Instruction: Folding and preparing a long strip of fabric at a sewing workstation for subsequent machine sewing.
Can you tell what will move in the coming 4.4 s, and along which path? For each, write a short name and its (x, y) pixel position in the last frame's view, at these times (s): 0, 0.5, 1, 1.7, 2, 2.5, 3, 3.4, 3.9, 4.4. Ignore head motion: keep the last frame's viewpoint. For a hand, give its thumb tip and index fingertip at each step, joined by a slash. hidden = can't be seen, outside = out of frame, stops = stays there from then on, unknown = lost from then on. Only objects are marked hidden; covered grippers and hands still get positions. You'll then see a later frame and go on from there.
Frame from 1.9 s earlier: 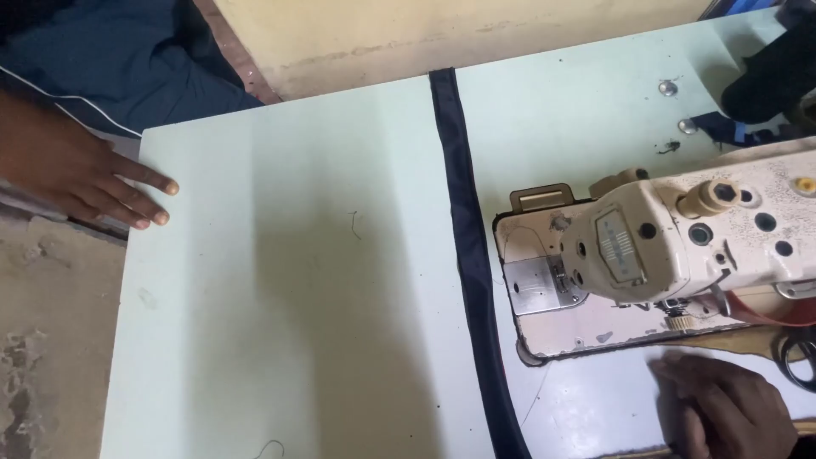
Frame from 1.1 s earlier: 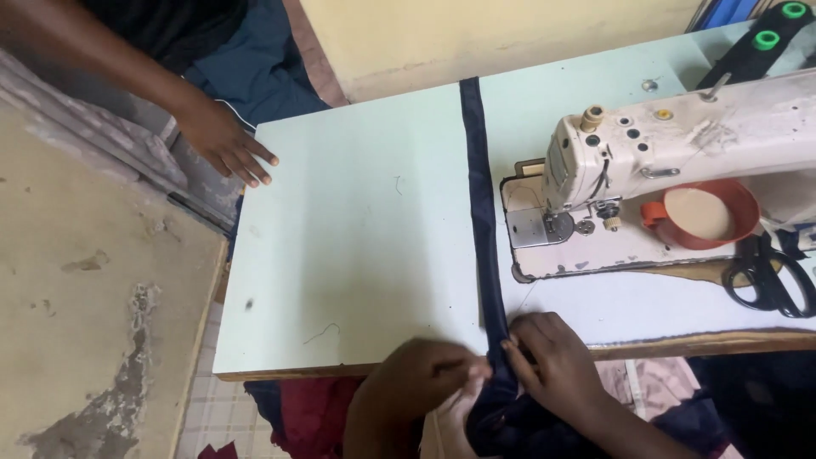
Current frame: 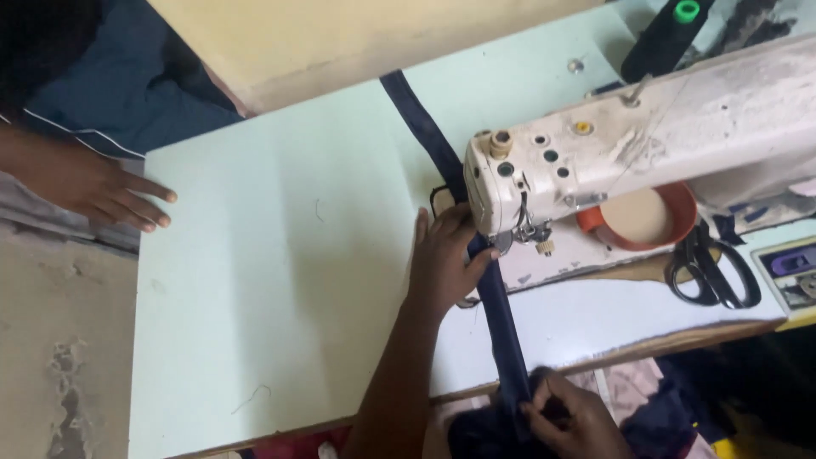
long navy fabric strip: (493, 293) (494, 294) (499, 314) (492, 293) (493, 291) (487, 275) (489, 276) (487, 265) (491, 284) (484, 285)
left hand: (495, 255)/(486, 220) (530, 409)/(512, 399) outside (499, 333)/(482, 346) (505, 330)/(476, 279) (502, 321)/(518, 335) (530, 355)/(520, 320) (525, 335)/(516, 305) (494, 259)/(476, 234) (487, 275)/(466, 235)
right hand: (526, 409)/(544, 417) (531, 455)/(513, 441) outside outside/(543, 452) outside/(532, 446) outside outside/(526, 441) (546, 451)/(528, 423) (522, 355)/(506, 333) (525, 339)/(512, 326)

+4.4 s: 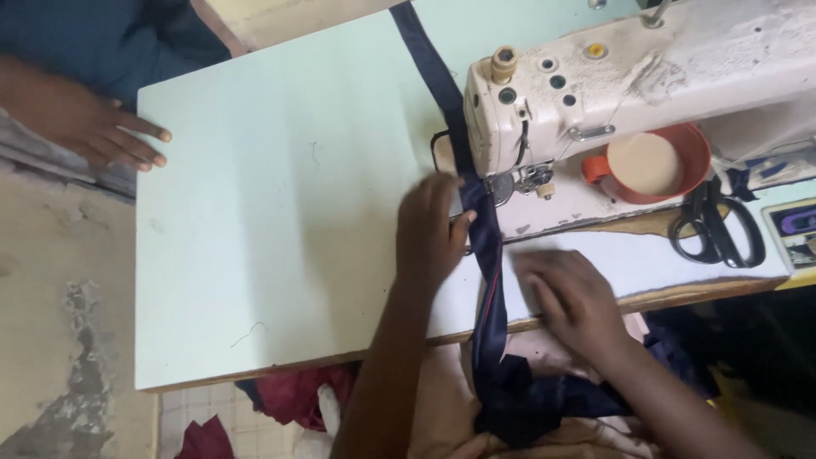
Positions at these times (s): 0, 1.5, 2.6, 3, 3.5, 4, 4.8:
long navy fabric strip: (486, 238) (507, 271) (497, 234) (493, 219) (490, 231) (489, 239) (507, 281)
left hand: (488, 223)/(469, 180) (539, 409)/(540, 400) (500, 289)/(508, 258) (516, 270)/(505, 234) (488, 187)/(478, 156) (496, 320)/(478, 358) (540, 376)/(536, 372)
right hand: (522, 287)/(509, 273) (561, 423)/(542, 399) (550, 413)/(531, 394) (543, 376)/(529, 358) (507, 269)/(500, 261) (551, 346)/(547, 342) (585, 414)/(579, 412)

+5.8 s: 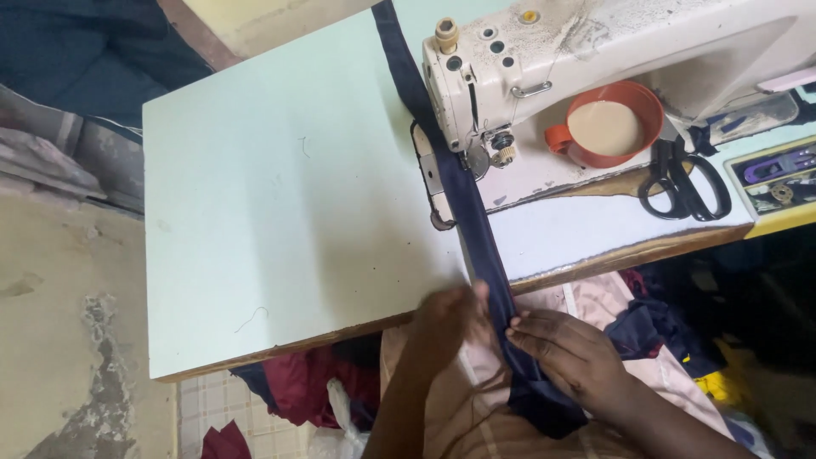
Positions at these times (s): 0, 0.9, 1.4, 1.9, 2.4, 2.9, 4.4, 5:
long navy fabric strip: (472, 223) (465, 198) (465, 187) (461, 185) (462, 223) (477, 237) (467, 216) (468, 199)
left hand: (502, 301)/(500, 334) (502, 268)/(485, 219) (482, 198)/(460, 162) (471, 179)/(434, 120) (466, 301)/(469, 287) (513, 340)/(500, 354) (473, 229)/(453, 203) (470, 242)/(478, 229)
right hand: (533, 359)/(514, 335) (526, 344)/(506, 327) (501, 262)/(482, 247) (484, 228)/(474, 208) (478, 413)/(482, 408) (526, 344)/(521, 343) (533, 349)/(515, 334) (524, 345)/(513, 331)

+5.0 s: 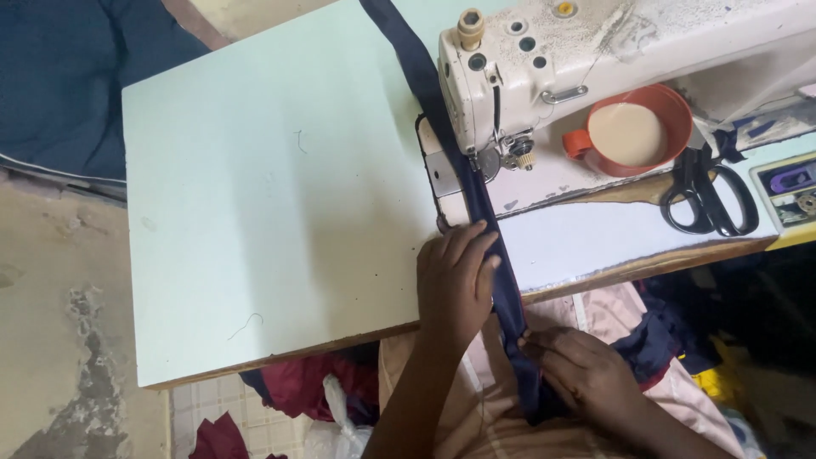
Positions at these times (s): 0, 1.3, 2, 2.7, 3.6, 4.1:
long navy fabric strip: (479, 207) (480, 203) (483, 252) (490, 247) (481, 216) (475, 195)
left hand: (481, 254)/(490, 240) (477, 188)/(453, 156) (524, 382)/(503, 354) (535, 385)/(536, 385) (485, 252)/(469, 215) (504, 250)/(495, 221)
right hand: (536, 364)/(524, 348) (540, 319)/(537, 286) (533, 398)/(526, 386) (553, 389)/(546, 375) (528, 379)/(518, 357) (523, 392)/(509, 354)

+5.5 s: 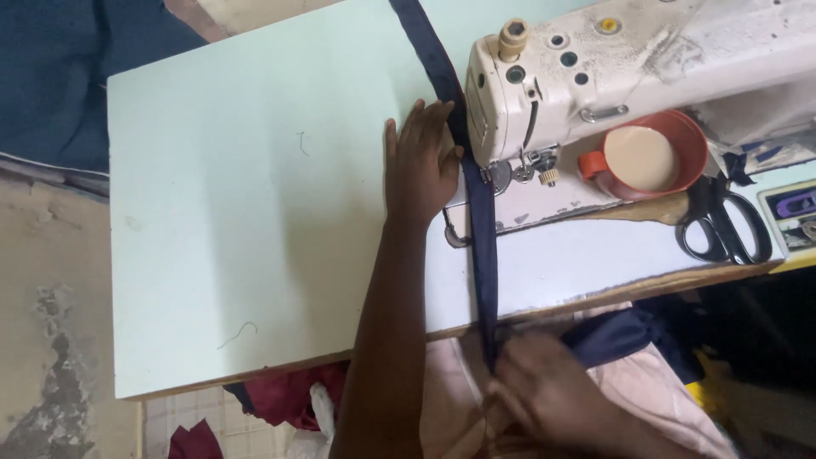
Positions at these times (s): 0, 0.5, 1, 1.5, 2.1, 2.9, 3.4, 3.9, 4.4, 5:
long navy fabric strip: (482, 214) (495, 267) (509, 294) (513, 280) (496, 235) (497, 227) (484, 200) (518, 259) (613, 333) (509, 286)
left hand: (462, 154)/(453, 108) (535, 378)/(500, 366) (547, 417)/(550, 396) (552, 391)/(535, 415) (489, 286)/(506, 266) (483, 204)/(486, 184) (465, 147)/(463, 120) (514, 354)/(529, 362) outside (537, 376)/(525, 379)
right hand: (487, 380)/(497, 361) (549, 371)/(539, 356) (568, 428)/(596, 429) (568, 429)/(548, 402) (554, 415)/(533, 389) (532, 303)/(510, 287) (506, 236)/(492, 223) (600, 392)/(570, 382) (665, 382)/(689, 412) (565, 430)/(560, 394)

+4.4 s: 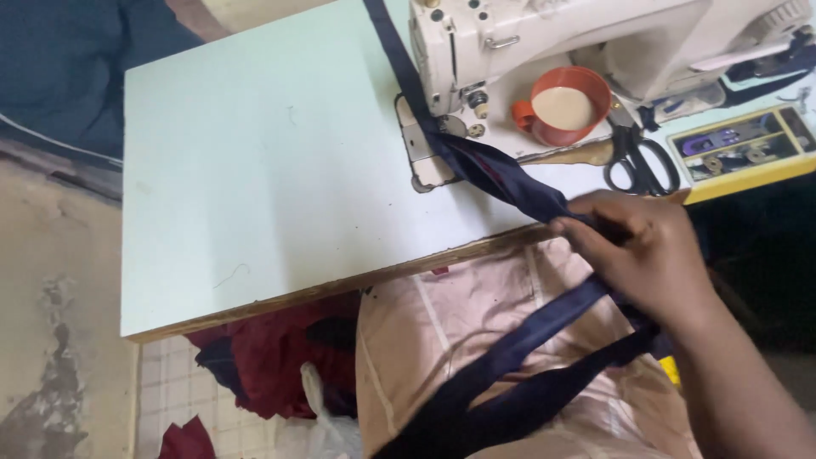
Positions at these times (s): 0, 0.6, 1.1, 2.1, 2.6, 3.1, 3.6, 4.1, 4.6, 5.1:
long navy fabric strip: (497, 176) (457, 211) (460, 207) (457, 183) (456, 193) (450, 178) (447, 162) (455, 190) (458, 204) (460, 200)
left hand: outside/(299, 457) (483, 286)/(475, 292) (491, 295)/(495, 297) (456, 166)/(433, 147) (440, 176)/(454, 165) (459, 174)/(447, 138) (449, 139)/(431, 95) (489, 243)/(458, 256) (490, 292)/(495, 291) (497, 307)/(496, 308)
right hand: (550, 229)/(568, 249) (504, 324)/(502, 299) (517, 311)/(522, 311) (496, 287)/(479, 268) (487, 292)/(474, 276) (481, 249)/(467, 240) (461, 182)/(459, 180) (524, 256)/(514, 254) (512, 315)/(505, 320) (510, 318)/(498, 299)

